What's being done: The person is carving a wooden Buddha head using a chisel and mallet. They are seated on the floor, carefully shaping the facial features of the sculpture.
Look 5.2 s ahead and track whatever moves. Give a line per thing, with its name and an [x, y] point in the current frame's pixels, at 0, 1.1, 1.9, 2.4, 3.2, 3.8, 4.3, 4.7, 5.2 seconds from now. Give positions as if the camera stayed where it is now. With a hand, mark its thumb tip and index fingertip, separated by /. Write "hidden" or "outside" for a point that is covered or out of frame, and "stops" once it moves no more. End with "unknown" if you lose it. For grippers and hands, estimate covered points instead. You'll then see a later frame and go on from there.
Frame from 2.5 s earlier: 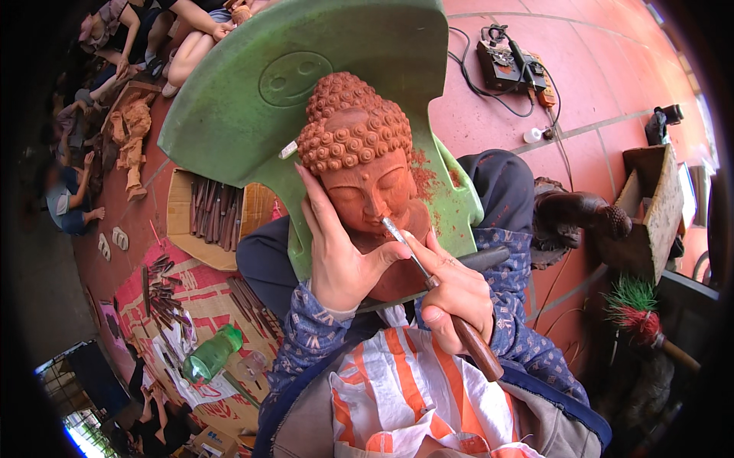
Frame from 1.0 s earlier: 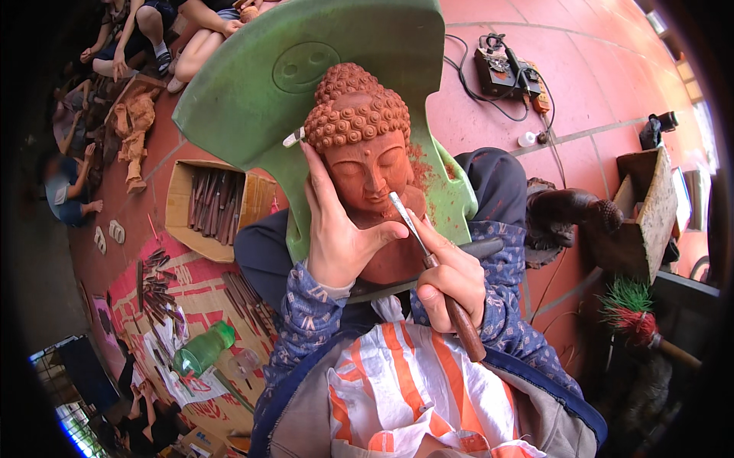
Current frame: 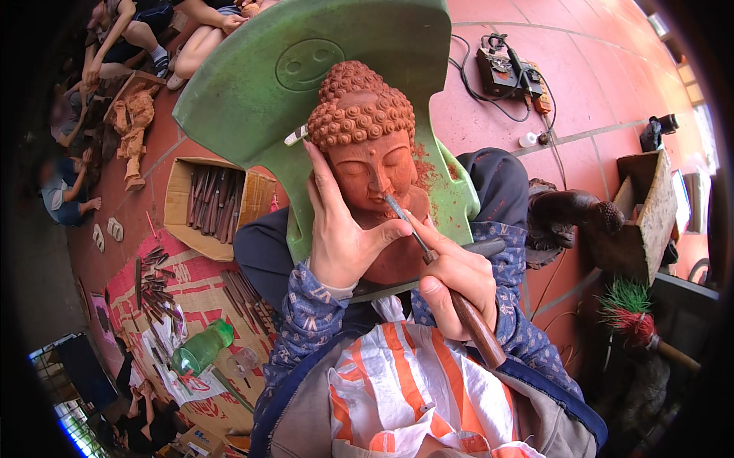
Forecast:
wooden-handled chisel: [445, 281] [444, 276] [436, 273] [452, 267] [445, 280] [435, 276] [454, 266] [444, 276] [444, 278]
right hand: [419, 286]/[427, 285] [422, 286]/[431, 284] [405, 288]/[425, 276] [425, 282]/[437, 274] [417, 289]/[431, 285] [400, 285]/[420, 278] [438, 279]/[438, 274] [418, 285]/[430, 279] [415, 282]/[426, 280]

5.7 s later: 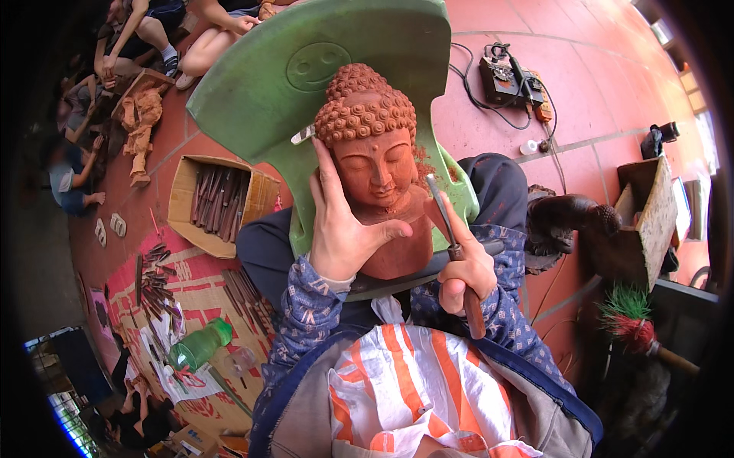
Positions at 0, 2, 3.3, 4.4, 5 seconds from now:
wooden-handled chisel: [458, 256] [447, 265] [449, 264] [440, 267] [433, 267]
right hand: [433, 274]/[436, 269] [423, 272]/[432, 270] [425, 271]/[432, 269] [414, 273]/[425, 268] [403, 269]/[417, 265]

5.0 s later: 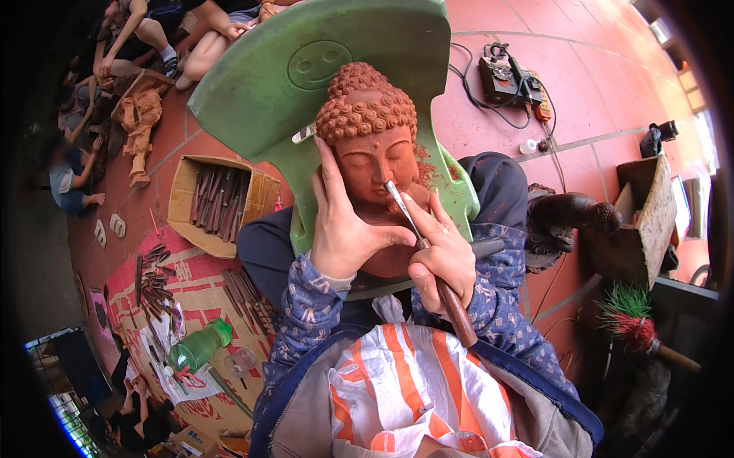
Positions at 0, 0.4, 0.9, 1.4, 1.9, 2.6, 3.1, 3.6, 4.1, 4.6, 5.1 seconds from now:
wooden-handled chisel: [434, 263] [471, 265] [442, 286] [410, 284] [412, 283] [408, 285] [405, 283] [393, 272] [413, 288] [404, 285] [402, 285]
left hand: [419, 244]/[310, 138] [410, 239]/[318, 147] [371, 237]/[313, 176] [393, 235]/[315, 137] unknown
right hand: [404, 266]/[418, 262] [465, 285]/[450, 270] [410, 299]/[420, 289] [377, 291]/[401, 282] [381, 286]/[400, 280] [375, 286]/[396, 279] [369, 293]/[398, 278] [363, 281]/[388, 269] [379, 302]/[402, 286] [373, 294]/[397, 281] [369, 291]/[395, 277]

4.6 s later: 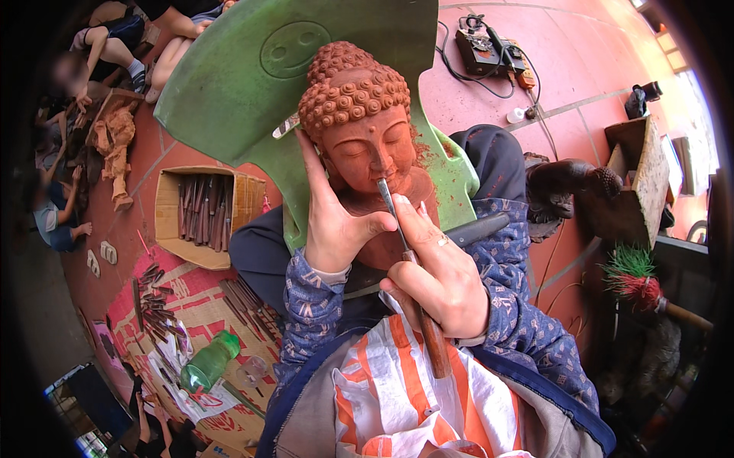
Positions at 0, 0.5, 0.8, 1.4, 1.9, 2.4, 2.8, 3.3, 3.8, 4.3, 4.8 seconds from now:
right hand: [384, 290]/[408, 274] [380, 288]/[406, 270] [375, 286]/[400, 270] [384, 288]/[410, 272] [381, 291]/[409, 275] [379, 281]/[401, 273] [377, 278]/[408, 276] [372, 276]/[401, 263] [381, 283]/[410, 275] [380, 281]/[406, 272] [375, 282]/[402, 274]

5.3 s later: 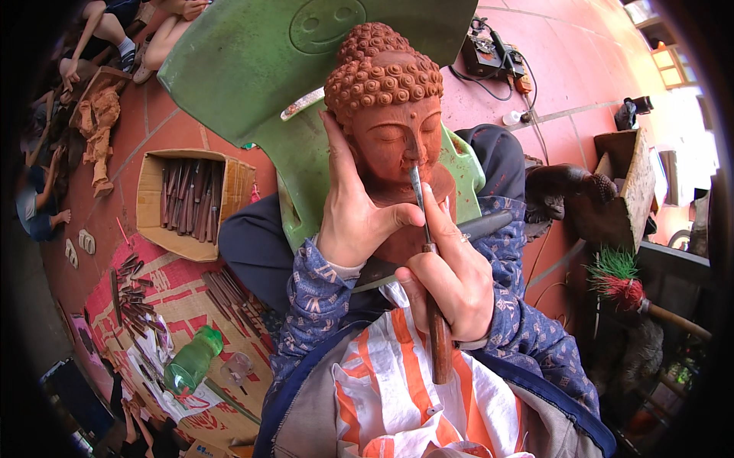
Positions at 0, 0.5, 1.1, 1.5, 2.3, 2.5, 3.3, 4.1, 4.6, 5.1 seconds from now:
wooden-handled chisel: [432, 273] [427, 273] [422, 255] [464, 254] [433, 274] [423, 266] [430, 268] [420, 269] [454, 260] [444, 271]
right hand: [396, 277]/[422, 268] [391, 272]/[419, 261] [385, 262]/[416, 255] [425, 274]/[440, 263] [401, 262]/[426, 262] [387, 266]/[417, 261] [394, 268]/[422, 259] [381, 261]/[413, 257] [406, 279]/[435, 259] [402, 269]/[431, 257]

